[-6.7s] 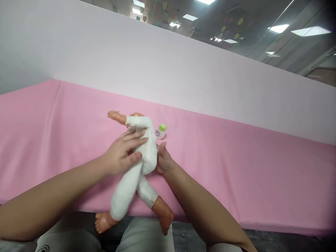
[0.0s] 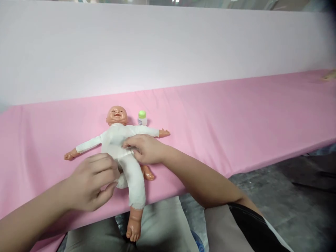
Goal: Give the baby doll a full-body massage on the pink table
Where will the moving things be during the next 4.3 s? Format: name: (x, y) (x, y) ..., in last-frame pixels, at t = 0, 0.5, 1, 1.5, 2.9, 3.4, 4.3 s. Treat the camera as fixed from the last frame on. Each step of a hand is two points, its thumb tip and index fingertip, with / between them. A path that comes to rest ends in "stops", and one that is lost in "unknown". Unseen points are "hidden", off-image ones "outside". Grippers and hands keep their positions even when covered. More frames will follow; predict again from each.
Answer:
baby doll in white outfit: (120, 146) (114, 142) (112, 145) (109, 150) (120, 148) stops
left hand: (117, 183)/(121, 181) (107, 167)/(116, 166) (102, 166)/(112, 167) (97, 192)/(114, 182) (106, 115)/(106, 112) (109, 116)/(105, 112) (109, 116)/(105, 114)
right hand: (134, 152)/(123, 151) (134, 158)/(119, 156) (132, 162)/(119, 157) (137, 156)/(115, 154) (115, 113)/(116, 110) (113, 117)/(117, 111) (112, 116)/(117, 111)

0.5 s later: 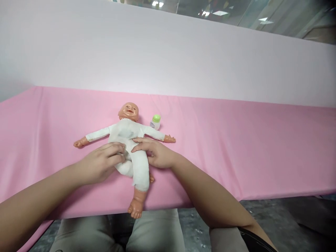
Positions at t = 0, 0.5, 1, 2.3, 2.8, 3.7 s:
baby doll in white outfit: (128, 139) (125, 140) (123, 145) (128, 145) stops
left hand: (117, 161)/(125, 162) (113, 160)/(123, 162) (105, 184)/(123, 178) (122, 110)/(121, 107) (125, 112)/(120, 107) (124, 112)/(120, 109)
right hand: (143, 159)/(130, 154) (141, 162)/(130, 155) (147, 157)/(127, 150) (130, 110)/(131, 107) (128, 113)/(132, 108) (128, 112)/(132, 109)

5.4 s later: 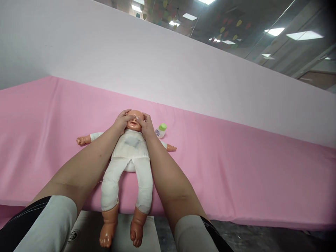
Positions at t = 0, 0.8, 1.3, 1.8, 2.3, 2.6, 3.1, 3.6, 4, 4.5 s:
left hand: (135, 116)/(132, 110) (135, 115)/(133, 111) (132, 112)/(132, 111) (136, 115)/(133, 110) (129, 112)/(130, 111) (129, 118)/(129, 120) (134, 126)/(131, 120) (129, 119)/(130, 118) (131, 122)/(129, 118) (133, 123)/(131, 119)
right hand: (137, 117)/(142, 113) (138, 116)/(142, 113) (142, 115)/(141, 114) (137, 116)/(142, 113) (141, 116)/(141, 113) (143, 119)/(142, 121) (133, 126)/(141, 118) (140, 122)/(141, 119) (137, 123)/(140, 122) (134, 125)/(143, 116)

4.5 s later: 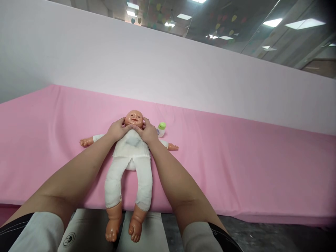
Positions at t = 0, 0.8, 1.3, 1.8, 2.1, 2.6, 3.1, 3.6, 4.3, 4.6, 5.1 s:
left hand: (133, 124)/(131, 120) (133, 125)/(130, 122) (129, 120)/(130, 122) (129, 120)/(130, 122) (132, 122)/(130, 122) (130, 121)/(130, 121) (133, 124)/(130, 122) (124, 118)/(126, 117) (152, 117)/(154, 123) (149, 117)/(152, 122) (127, 118)/(140, 120)
right hand: (134, 125)/(142, 117) (134, 126)/(139, 125) (139, 122)/(140, 127) (139, 122)/(141, 126) (138, 123)/(141, 126) (140, 122)/(141, 126) (134, 126)/(141, 125) (143, 124)/(144, 120) (159, 132)/(158, 121) (157, 131)/(156, 120) (124, 150)/(125, 128)

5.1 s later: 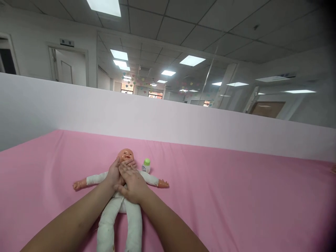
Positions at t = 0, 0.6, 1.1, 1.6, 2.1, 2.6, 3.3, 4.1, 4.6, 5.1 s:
left hand: (121, 157)/(132, 158) (117, 155)/(134, 158) (113, 154)/(129, 155) (109, 152)/(125, 154) (117, 155)/(131, 158) (122, 167)/(125, 167) (121, 169)/(124, 168) (133, 201)/(139, 195) (122, 173)/(124, 168) (121, 172)/(125, 169)
right hand: (116, 187)/(118, 166) (114, 192)/(120, 165) (107, 208)/(111, 173) (115, 194)/(114, 171) (118, 188)/(120, 167) (128, 179)/(125, 173) (117, 221)/(110, 199) (142, 180)/(136, 172) (132, 184)/(127, 175) (120, 204)/(116, 183)

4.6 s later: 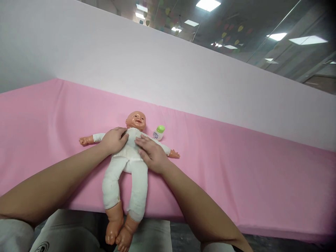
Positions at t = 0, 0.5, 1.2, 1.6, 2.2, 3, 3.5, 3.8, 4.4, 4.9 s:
left hand: (130, 136)/(132, 131) (129, 134)/(133, 132) (143, 174)/(153, 165) (134, 140)/(133, 130) (131, 136)/(131, 131) (142, 156)/(147, 145) (128, 131)/(131, 131) (126, 127)/(129, 132) (112, 137)/(113, 132) (102, 127)/(94, 125)
right hand: (141, 148)/(136, 139) (129, 166)/(124, 146) (150, 143)/(145, 136) (147, 143)/(143, 135) (133, 160)/(131, 141) (151, 146)/(143, 134) (130, 169)/(123, 153) (126, 168)/(124, 144) (162, 149)/(161, 144) (171, 149)/(175, 150)

